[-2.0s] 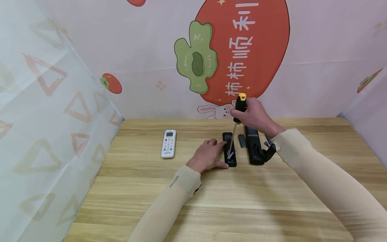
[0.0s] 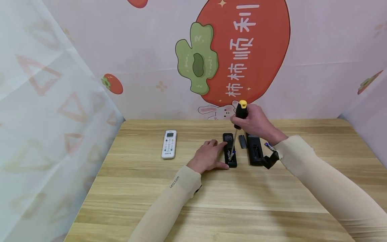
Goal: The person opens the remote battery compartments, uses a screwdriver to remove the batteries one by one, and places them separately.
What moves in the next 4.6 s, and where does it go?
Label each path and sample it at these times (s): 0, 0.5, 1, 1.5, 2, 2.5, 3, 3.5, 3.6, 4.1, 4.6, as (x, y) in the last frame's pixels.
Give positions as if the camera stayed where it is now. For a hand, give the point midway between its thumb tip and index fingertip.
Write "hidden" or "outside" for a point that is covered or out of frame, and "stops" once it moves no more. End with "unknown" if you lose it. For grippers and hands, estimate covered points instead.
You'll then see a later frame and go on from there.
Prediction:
screwdriver with black and yellow handle: (236, 129) (237, 130) (238, 135) (240, 140) (240, 141) (240, 138) (241, 141) (241, 142) (241, 142) (240, 141) (242, 138)
right hand: (232, 119) (232, 121) (232, 128) (233, 135) (232, 139) (231, 138) (233, 143) (234, 144) (233, 144) (233, 142) (234, 138)

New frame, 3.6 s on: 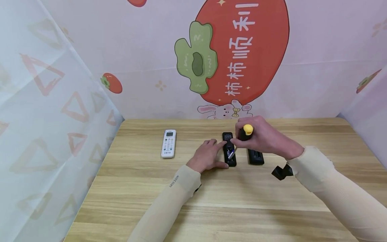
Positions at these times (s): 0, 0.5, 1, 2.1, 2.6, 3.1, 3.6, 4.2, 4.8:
small blue and silver battery: (231, 155) (231, 155) (231, 154) (235, 156) (246, 158) stops
right hand: (233, 143) (232, 140) (234, 137) (235, 137) (235, 137) (236, 135) (235, 135) (234, 137) (233, 140)

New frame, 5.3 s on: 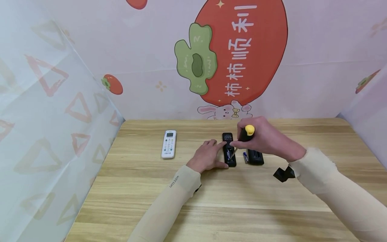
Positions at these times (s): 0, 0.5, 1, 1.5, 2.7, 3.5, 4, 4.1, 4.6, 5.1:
screwdriver with black and yellow handle: (241, 142) (244, 153) (243, 159) (243, 157) (249, 145) stops
right hand: (234, 145) (235, 160) (234, 164) (235, 162) (240, 150) stops

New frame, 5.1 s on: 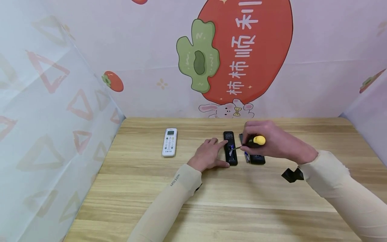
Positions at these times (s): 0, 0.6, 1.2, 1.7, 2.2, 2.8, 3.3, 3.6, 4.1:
screwdriver with black and yellow handle: (250, 143) (243, 145) (243, 143) (243, 142) (243, 143) (243, 147) (239, 146) (241, 144) (243, 142)
right hand: (241, 150) (236, 153) (236, 152) (235, 150) (235, 152) (237, 157) (235, 155) (235, 155) (236, 151)

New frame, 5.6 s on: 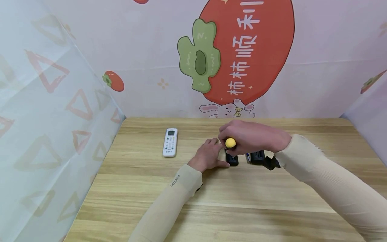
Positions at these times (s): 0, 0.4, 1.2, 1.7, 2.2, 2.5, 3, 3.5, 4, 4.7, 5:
screwdriver with black and yellow handle: (230, 147) (230, 137) (242, 133) (243, 136) (247, 141) (252, 138) (269, 125) (277, 127) (286, 138) (295, 149) (295, 151)
right hand: (226, 152) (223, 146) (233, 140) (235, 141) (240, 147) (244, 145) (259, 130) (267, 130) (275, 130) (286, 141) (285, 144)

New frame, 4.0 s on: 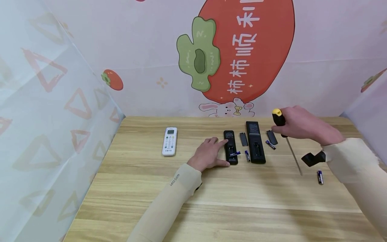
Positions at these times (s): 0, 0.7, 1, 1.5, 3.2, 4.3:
screwdriver with black and yellow handle: (286, 138) (295, 148) (295, 151) (295, 151) (293, 148) (293, 148)
right hand: (275, 129) (285, 140) (285, 143) (284, 145) unknown

